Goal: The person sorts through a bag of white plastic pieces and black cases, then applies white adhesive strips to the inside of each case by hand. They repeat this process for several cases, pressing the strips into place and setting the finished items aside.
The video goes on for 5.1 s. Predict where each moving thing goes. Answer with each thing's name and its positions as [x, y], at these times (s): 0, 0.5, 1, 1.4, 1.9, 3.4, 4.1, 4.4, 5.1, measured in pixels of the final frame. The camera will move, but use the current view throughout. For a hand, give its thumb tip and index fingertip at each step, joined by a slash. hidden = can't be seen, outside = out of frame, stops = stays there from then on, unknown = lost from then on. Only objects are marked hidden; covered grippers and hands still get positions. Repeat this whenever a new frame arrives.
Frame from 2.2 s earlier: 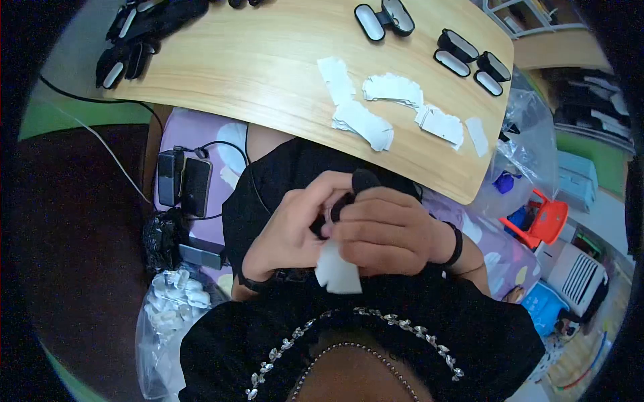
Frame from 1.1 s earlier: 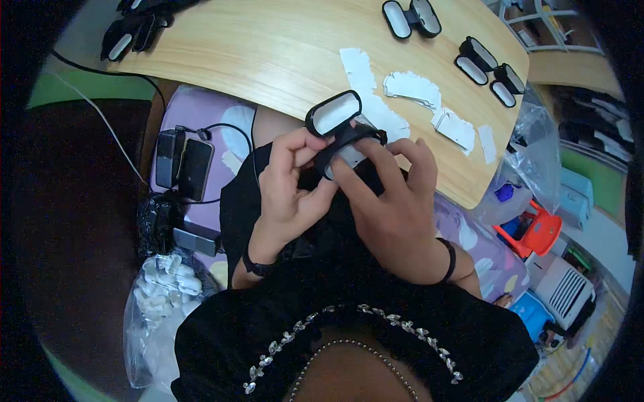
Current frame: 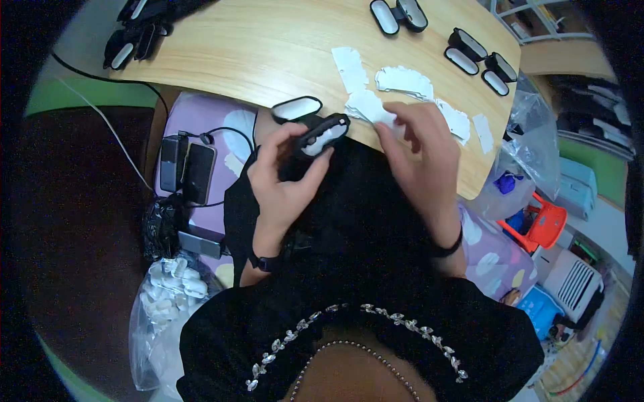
black earbud case: [312, 125] [337, 160] [335, 165] [342, 169] [339, 166] [428, 106] [472, 30] stops
black earbud case: hidden hidden hidden hidden hidden hidden outside [328, 63] [373, 95]
white adhesive strip: [370, 109] [368, 108] [369, 137] [334, 170] [327, 169] hidden hidden hidden hidden
white adhesive strip: [483, 134] [483, 134] [483, 134] [483, 134] [483, 134] [483, 134] [483, 134] [478, 131] [388, 119]
left hand: [325, 150]/[302, 123] [325, 157]/[350, 116] [316, 126]/[368, 118] [337, 130]/[379, 131] [328, 128]/[368, 129] [350, 45]/[353, 67] outside [307, 78]/[330, 53] [384, 133]/[385, 89]
right hand: [378, 139]/[389, 113] [378, 114]/[382, 110] [384, 153]/[384, 142] [362, 185]/[349, 167] [349, 189]/[336, 167] [446, 136]/[443, 109] [508, 78]/[509, 70] [483, 145]/[488, 134] [396, 159]/[402, 128]

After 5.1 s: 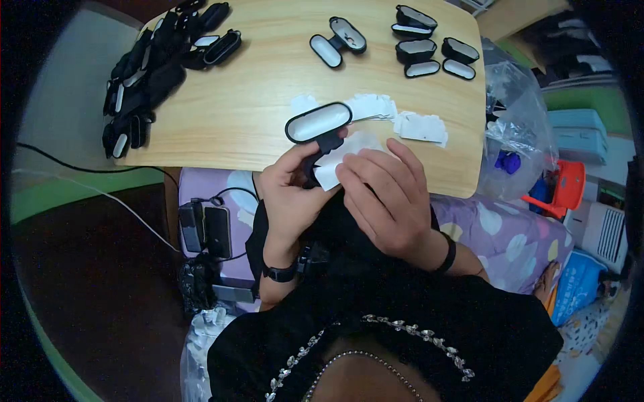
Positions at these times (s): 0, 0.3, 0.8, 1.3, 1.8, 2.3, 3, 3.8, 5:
black earbud case: [322, 144] [310, 156] [289, 161] [262, 163] [325, 154] [308, 188] [322, 180] [316, 173] [466, 91]
white adhesive strip: [342, 161] [317, 179] [303, 175] [276, 175] [333, 172] hidden hidden hidden hidden
white adhesive strip: hidden hidden hidden [336, 146] [346, 136] [331, 179] [316, 196] [313, 181] hidden
left hand: [344, 173]/[330, 135] [321, 179]/[306, 149] [303, 177]/[287, 151] [289, 178]/[264, 156] [341, 181]/[324, 154] [262, 183]/[311, 163] [290, 160]/[328, 163] [289, 155]/[322, 159] [234, 59]/[219, 48]
right hand: [355, 197]/[348, 170] [329, 207]/[315, 185] [324, 203]/[292, 191] [343, 161]/[346, 146] [355, 146]/[358, 142] [355, 194]/[342, 175] [345, 206]/[327, 186] [336, 187]/[334, 178] [472, 94]/[475, 87]

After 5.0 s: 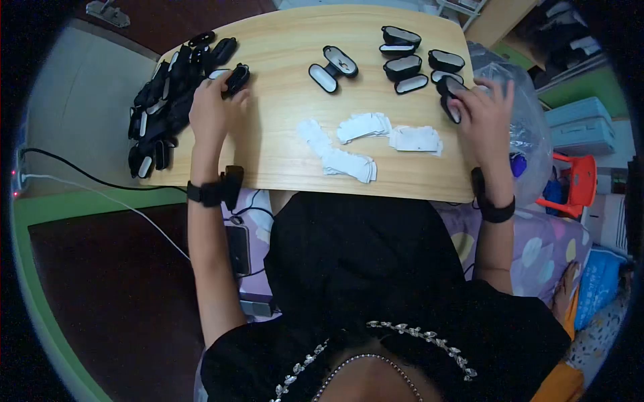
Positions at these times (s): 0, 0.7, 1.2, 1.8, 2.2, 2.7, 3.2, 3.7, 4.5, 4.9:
black earbud case: [232, 79] [225, 165] [259, 169] [272, 170] [280, 170] [277, 172] [282, 175] [271, 179] [268, 197] [311, 218]
white adhesive strip: [314, 137] [295, 136] [302, 203] [298, 192] [296, 195] [285, 195] [297, 190] [280, 200] [281, 209] hidden
left hand: [244, 91]/[230, 81] [243, 183]/[225, 174] [266, 194]/[244, 178] [283, 199]/[264, 179] [286, 198]/[275, 178] [280, 198]/[264, 180] [278, 203]/[264, 188] [267, 209]/[257, 193] [269, 221]/[256, 206] [293, 191]/[317, 179]
right hand: [457, 100]/[459, 92] [295, 179]/[299, 147] [312, 193]/[304, 188] [316, 189]/[289, 185] [310, 208]/[303, 190] [298, 210]/[289, 194] [305, 219]/[284, 200] [292, 229]/[279, 207] [322, 212]/[306, 199] [344, 172]/[341, 156]

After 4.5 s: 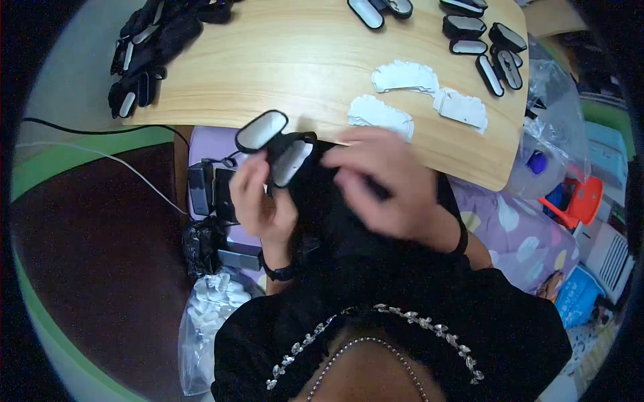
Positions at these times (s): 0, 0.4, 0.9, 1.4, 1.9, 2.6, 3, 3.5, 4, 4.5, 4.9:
black earbud case: [278, 147] [332, 181] [359, 178] [369, 179] [372, 162] [354, 168] [350, 166] [383, 39] [366, 47] stops
black earbud case: [220, 5] [220, 5] [220, 5] [220, 5] [220, 5] [220, 5] [220, 5] [220, 5] [254, 37] [276, 51] [412, 111]
white adhesive strip: [380, 116] [372, 113] [400, 104] [368, 185] [371, 162] [369, 176] [352, 171] hidden hidden hidden hidden
left hand: [274, 176]/[260, 158] [312, 143]/[342, 129] [348, 139]/[374, 121] [373, 154]/[400, 149] [367, 127]/[396, 129] [349, 122]/[377, 139] [344, 120]/[380, 137] [252, 18]/[222, 6] [272, 48]/[227, 42] [293, 62]/[265, 56] [428, 150]/[396, 117]
right hand: [350, 176]/[335, 158] [380, 128]/[380, 107] [409, 115]/[412, 106] [386, 207]/[375, 193] [388, 184]/[367, 179] [372, 204]/[355, 188] [374, 196]/[350, 180] [419, 53]/[375, 33] [446, 67]/[442, 41] [468, 126]/[468, 110] [472, 122]/[472, 111]

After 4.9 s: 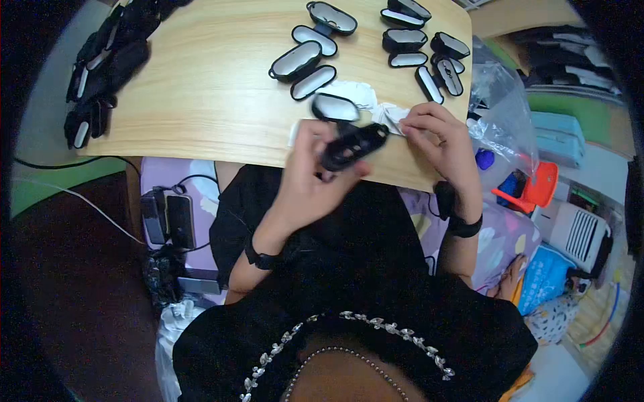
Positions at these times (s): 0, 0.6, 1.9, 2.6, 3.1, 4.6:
black earbud case: [347, 132] [410, 139] [321, 138] [242, 155] [253, 159] [296, 165]
white adhesive strip: [394, 118] hidden [318, 173] [262, 167] [271, 175] hidden
white adhesive strip: hidden hidden hidden [310, 137] [309, 137] [292, 172]
left hand: [364, 168]/[332, 139] [424, 170]/[396, 136] [346, 165]/[335, 119] [277, 166]/[253, 141] [288, 176]/[265, 149] [256, 156]/[297, 164]
right hand: [409, 133]/[410, 123] [416, 128]/[416, 119] [350, 181]/[331, 174] [318, 156]/[319, 138] [322, 144]/[325, 139] [304, 197]/[298, 182]

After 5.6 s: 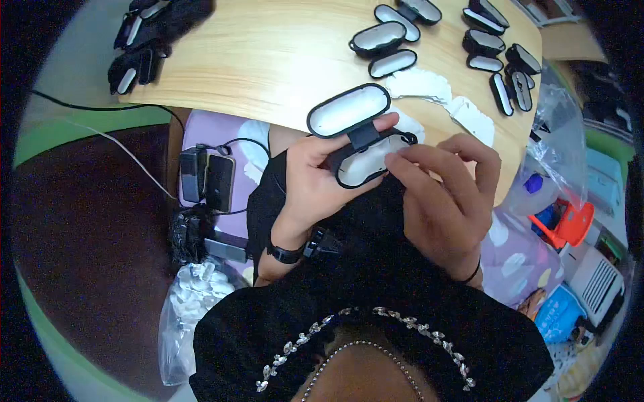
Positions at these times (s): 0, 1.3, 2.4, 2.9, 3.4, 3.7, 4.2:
black earbud case: [384, 49] [390, 27] [435, 32] stops
black earbud case: [362, 136] [475, 46] [498, 56] stops
black earbud case: hidden outside [339, 22] [403, 126] [480, 143] [499, 145] [503, 160]
white adhesive strip: hidden hidden [487, 121] [468, 114] [473, 108] [465, 105] [468, 112]
left hand: [389, 173]/[385, 115] [373, 22]/[376, 4] outside/[346, 9] [393, 156]/[393, 125] [464, 175]/[466, 144] [478, 177]/[484, 146] [467, 183]/[489, 155]
right hand: [417, 179]/[396, 161] [479, 105]/[487, 63] [494, 137]/[502, 118] [476, 134]/[480, 121] [482, 135]/[482, 123] [489, 139]/[490, 122] [489, 136]/[486, 124]

